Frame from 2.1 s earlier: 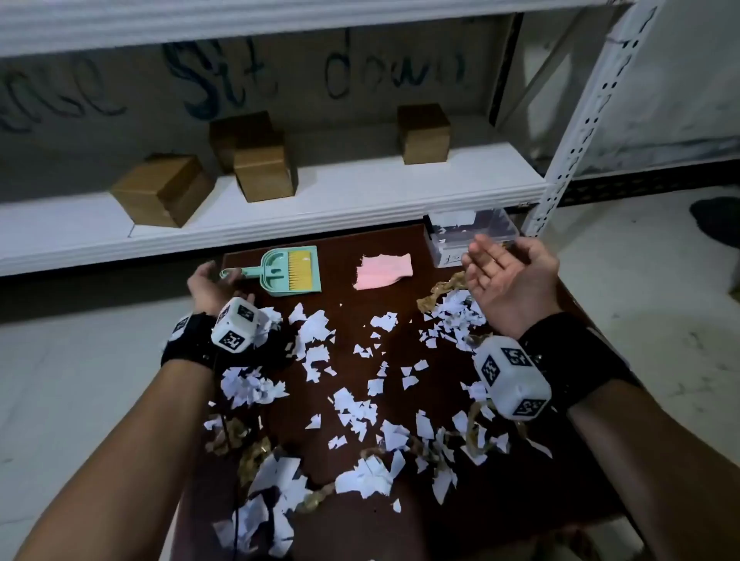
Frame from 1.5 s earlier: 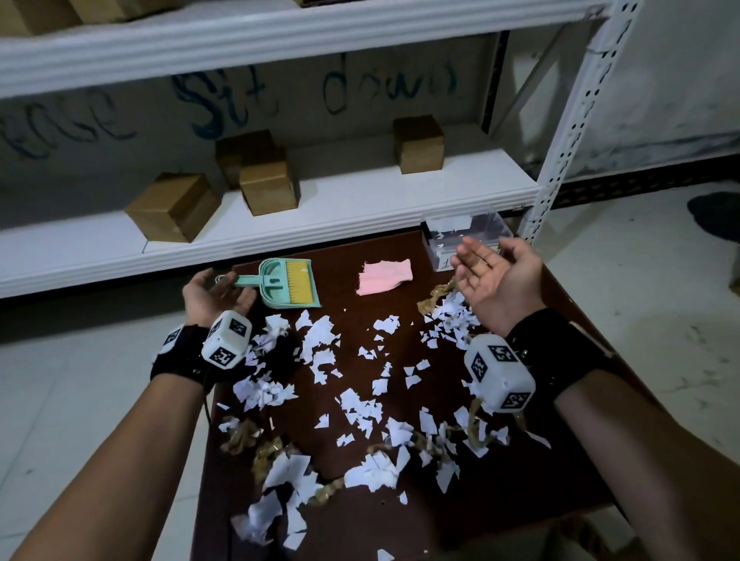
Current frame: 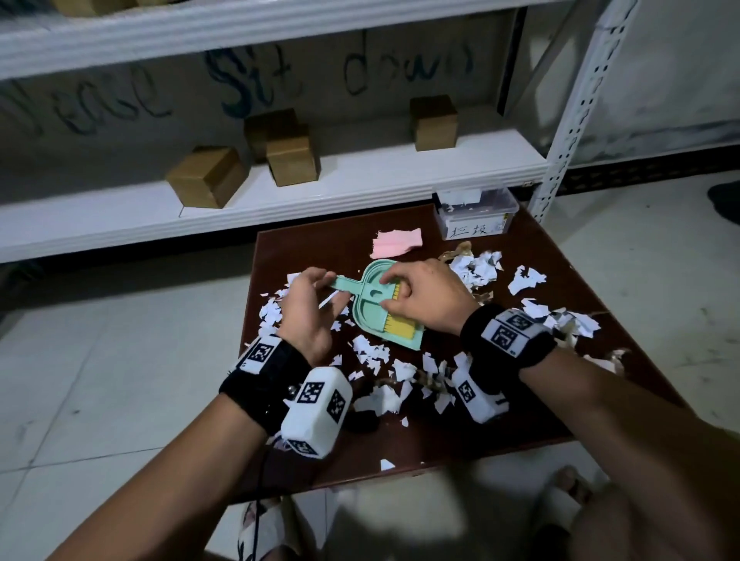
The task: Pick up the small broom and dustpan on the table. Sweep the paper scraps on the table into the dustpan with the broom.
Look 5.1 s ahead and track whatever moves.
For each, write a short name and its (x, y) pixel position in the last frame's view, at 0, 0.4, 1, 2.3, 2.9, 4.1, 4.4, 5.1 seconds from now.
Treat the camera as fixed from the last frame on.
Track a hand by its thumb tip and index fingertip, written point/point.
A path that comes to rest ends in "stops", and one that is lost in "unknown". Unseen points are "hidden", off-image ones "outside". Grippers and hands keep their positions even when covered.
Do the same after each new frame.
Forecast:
mint green dustpan: (382, 305) (388, 325) (424, 295) (396, 280) (393, 299) (400, 299) stops
small green broom with yellow bristles: (393, 308) (399, 331) (426, 293) (443, 256) (514, 243) (478, 251) (450, 256) (469, 241)
white paper scraps: (387, 364) (387, 364) (387, 364) (387, 364) (387, 364) (459, 281) (449, 290) (445, 310)
crumpled brown paper scrap: (456, 251) (456, 251) (456, 251) (456, 251) (456, 251) (456, 251) (418, 258) (398, 259)
left hand: (326, 271)/(333, 275) (358, 294)/(350, 297) (387, 284)/(385, 273) (346, 269)/(345, 264) (347, 286)/(347, 284) (345, 288)/(350, 287) (350, 290)/(353, 288) (350, 297)/(359, 294)
right hand: (378, 301)/(378, 281) (380, 316)/(387, 305) (424, 303)/(433, 299) (441, 231)/(437, 249) (511, 229)/(524, 222) (482, 246)/(493, 262) (458, 249)/(472, 267) (477, 202)/(482, 225)

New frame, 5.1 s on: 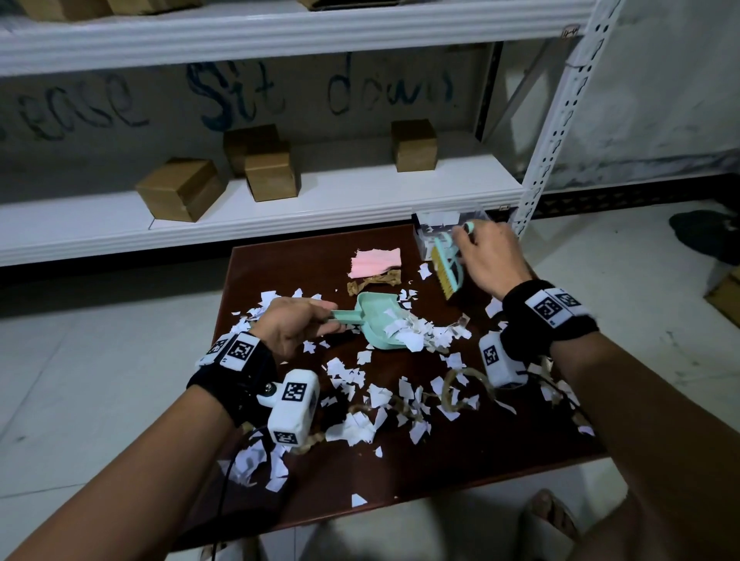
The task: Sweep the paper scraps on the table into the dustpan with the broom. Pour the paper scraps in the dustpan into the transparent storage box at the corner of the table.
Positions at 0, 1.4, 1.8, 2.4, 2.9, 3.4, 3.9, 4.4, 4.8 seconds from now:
mint green dustpan: (383, 320) (406, 330) (407, 310) (438, 223) (452, 224) (456, 220) (467, 212) (473, 202) (481, 198)
small green broom with yellow bristles: (446, 264) (434, 284) (486, 242) (524, 241) (527, 238) (526, 236) (519, 233) stops
white paper scraps: (422, 333) (410, 334) (410, 317) (439, 227) (450, 225) (461, 225) (380, 393) stops
left hand: (324, 319)/(334, 315) (342, 330)/(357, 329) (336, 322)/(353, 317) (374, 242)/(392, 238) (406, 228)/(416, 225) (421, 206)/(427, 210) (444, 188)/(440, 200) (456, 185)/(452, 197) (465, 180)/(462, 191)
right hand: (454, 226)/(459, 249) (442, 245)/(451, 271) (521, 206)/(506, 226) (563, 206)/(545, 224) (574, 205)/(554, 220) (571, 203)/(554, 216) (563, 201)/(545, 217) (559, 199)/(542, 217) (556, 197)/(539, 215)

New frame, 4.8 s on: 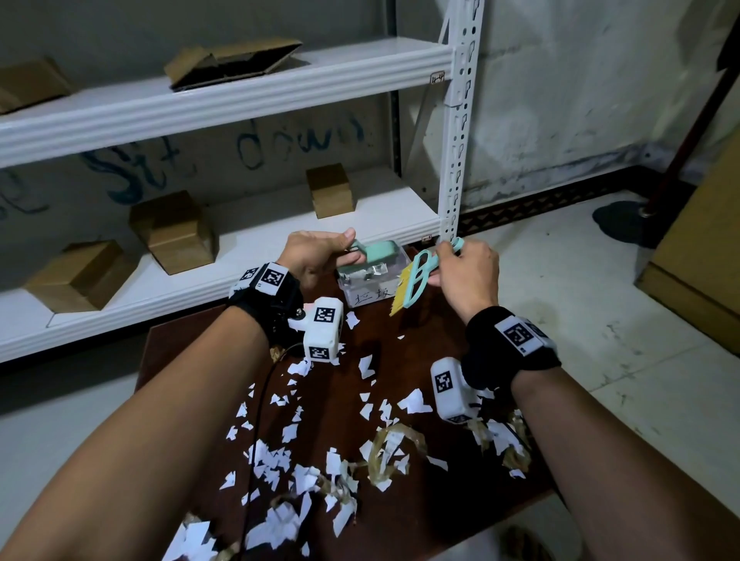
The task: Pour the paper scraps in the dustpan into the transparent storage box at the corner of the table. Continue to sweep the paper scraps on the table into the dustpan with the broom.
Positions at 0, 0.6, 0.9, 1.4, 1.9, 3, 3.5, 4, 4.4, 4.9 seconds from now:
mint green dustpan: (375, 251) (357, 245) (296, 276) (227, 318) (186, 406) (114, 409) (178, 458) (221, 462) (271, 444) (295, 432)
small green broom with yellow bristles: (415, 280) (411, 284) (416, 302) (407, 331) (508, 353) (316, 366) (388, 334) (371, 350) (338, 389) (307, 410)
white paper scraps: (324, 468) (324, 468) (324, 468) (324, 468) (324, 468) (324, 468) (324, 468) (324, 468) (343, 416) (299, 411)
left hand: (354, 236)/(355, 247) (326, 247)/(323, 250) (257, 313)/(245, 299) (183, 393)/(185, 369) (112, 498)/(126, 465) (23, 482)/(45, 461) (87, 508)/(103, 494) (147, 496)/(158, 488) (202, 457)/(209, 460) (242, 462)/(242, 453)
right hand: (442, 240)/(433, 259) (436, 244)/(428, 264) (433, 259)/(431, 280) (407, 288)/(417, 306) (497, 310)/(519, 330) (319, 327)/(336, 346) (385, 293)/(408, 309) (367, 343)/(382, 353) (321, 352)/(340, 378) (296, 359)/(319, 381)

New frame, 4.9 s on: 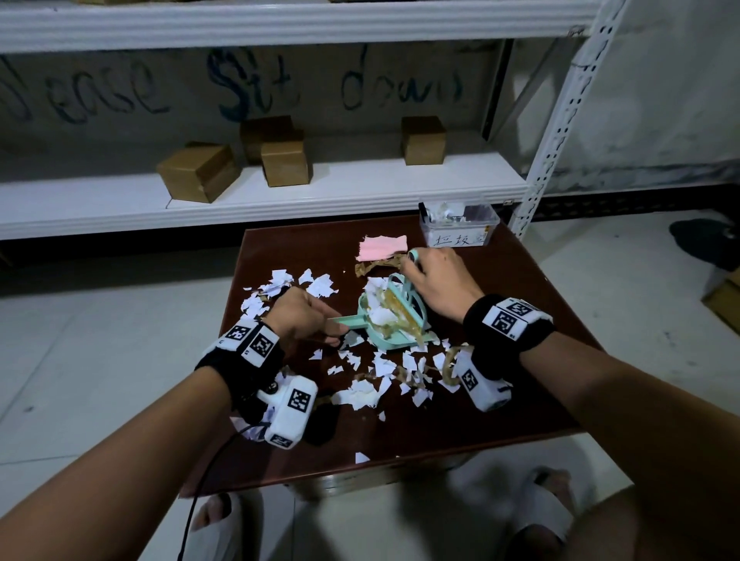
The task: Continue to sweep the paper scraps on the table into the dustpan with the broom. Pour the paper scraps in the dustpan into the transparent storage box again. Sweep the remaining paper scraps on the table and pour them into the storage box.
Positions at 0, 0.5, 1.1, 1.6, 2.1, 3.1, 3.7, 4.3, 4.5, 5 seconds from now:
mint green dustpan: (388, 322) (391, 319) (411, 272) (441, 220) (468, 213) (470, 202) (472, 188) (455, 194) (438, 201) (402, 219)
small green broom with yellow bristles: (406, 303) (443, 265) (492, 244) (506, 238) (525, 231) (526, 226) (547, 207) (524, 204) (520, 203) (515, 194)
white paper scraps: (385, 312) (394, 311) (411, 260) (443, 209) (466, 200) (390, 363) stops
left hand: (342, 334)/(340, 328) (337, 329)/(341, 326) (353, 293)/(356, 287) (393, 241)/(394, 237) (427, 210)/(430, 213) (451, 183)/(435, 198) (440, 176)/(431, 186) (412, 194)/(410, 200) (391, 216)/(393, 217) (358, 235)/(361, 236)
right hand: (404, 257)/(422, 280) (455, 212)/(459, 242) (522, 193)/(513, 221) (537, 188)/(526, 210) (563, 179)/(550, 202) (565, 177)/(551, 201) (582, 175)/(569, 181) (552, 185)/(539, 193) (565, 182)/(543, 200) (540, 195)/(532, 192)

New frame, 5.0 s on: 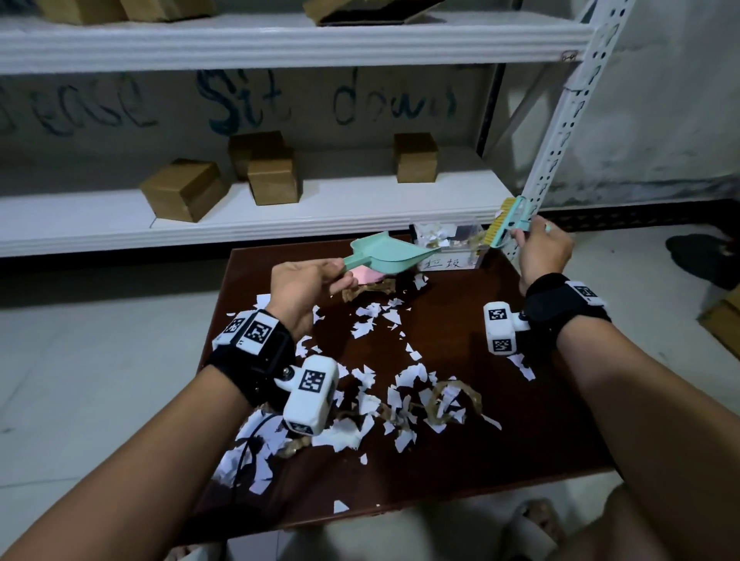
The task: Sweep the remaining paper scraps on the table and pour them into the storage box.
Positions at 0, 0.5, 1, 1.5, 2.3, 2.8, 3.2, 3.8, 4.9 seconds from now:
mint green dustpan: (387, 253) (358, 252) (332, 247) (308, 258) (269, 250) (291, 265) (286, 254) (293, 256) (305, 262)
small green broom with yellow bristles: (506, 222) (491, 217) (475, 210) (419, 270) (386, 329) (423, 290) (422, 280) (391, 326) (380, 293)
crumpled brown paper scrap: (369, 288) (369, 288) (369, 288) (369, 288) (365, 315) (373, 328) (373, 328) (373, 339) (376, 341)
left hand: (341, 270)/(344, 270) (306, 271)/(310, 271) (277, 271)/(282, 272) (250, 290)/(254, 289) (204, 284)/(209, 281) (228, 294)/(233, 292) (225, 282)/(231, 281) (232, 280)/(237, 279) (246, 281)/(250, 281)
right hand: (531, 224)/(524, 221) (505, 221)/(506, 214) (510, 211)/(500, 203) (443, 274)/(430, 263) (397, 316)/(392, 320) (428, 266)/(430, 275) (433, 288)/(432, 282) (408, 322)/(402, 319) (393, 295)/(396, 290)

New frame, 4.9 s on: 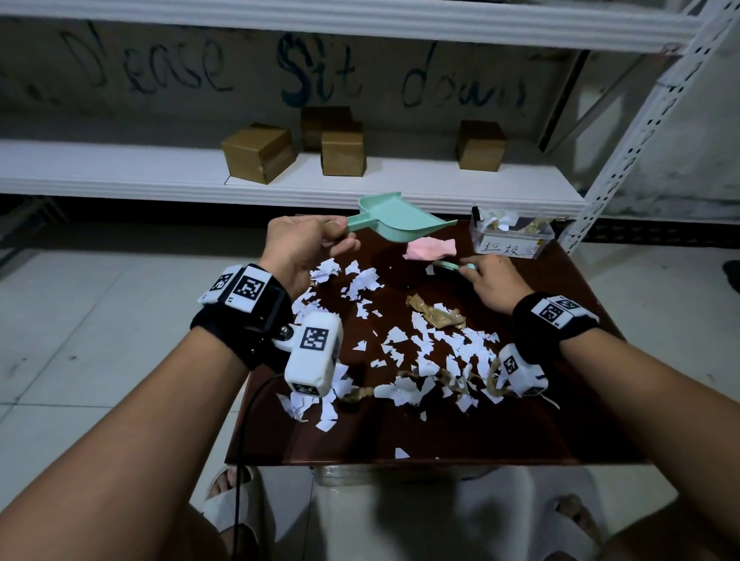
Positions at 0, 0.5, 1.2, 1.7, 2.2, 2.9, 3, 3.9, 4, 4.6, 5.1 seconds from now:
mint green dustpan: (399, 217) (395, 218) (406, 264) (372, 313) (415, 327) (427, 328) (428, 328) (446, 304) (445, 293) (439, 276) (433, 259)
small green broom with yellow bristles: (446, 266) (422, 293) (562, 302) (598, 344) (502, 323) (453, 302) (456, 299) (497, 260) (503, 255) (529, 235) (510, 250)
white paper scraps: (437, 359) (437, 359) (437, 359) (437, 359) (475, 362) (471, 364) (472, 364) (480, 374) stops
crumpled brown paper scrap: (436, 312) (437, 315) (458, 329) (458, 329) (468, 328) (429, 320) (426, 322) (443, 298) (445, 288) (443, 272) (436, 252)
left hand: (341, 229)/(345, 230) (335, 231)/(339, 232) (340, 254)/(344, 256) (327, 290)/(326, 286) (367, 308)/(359, 307) (378, 322)/(377, 316) (378, 325)/(377, 318) (384, 307)/(389, 305) (380, 300)/(386, 299) (377, 291)/(384, 291) (376, 279)/(381, 282)
right hand: (460, 269)/(461, 265) (437, 295)/(429, 290) (573, 245)/(584, 260) (579, 289)/(598, 300) (482, 283)/(498, 297) (460, 260)/(468, 282) (472, 251)/(476, 273) (544, 226)/(532, 242) (558, 223)/(543, 234) (594, 218)/(578, 227) (562, 202)/(549, 218)

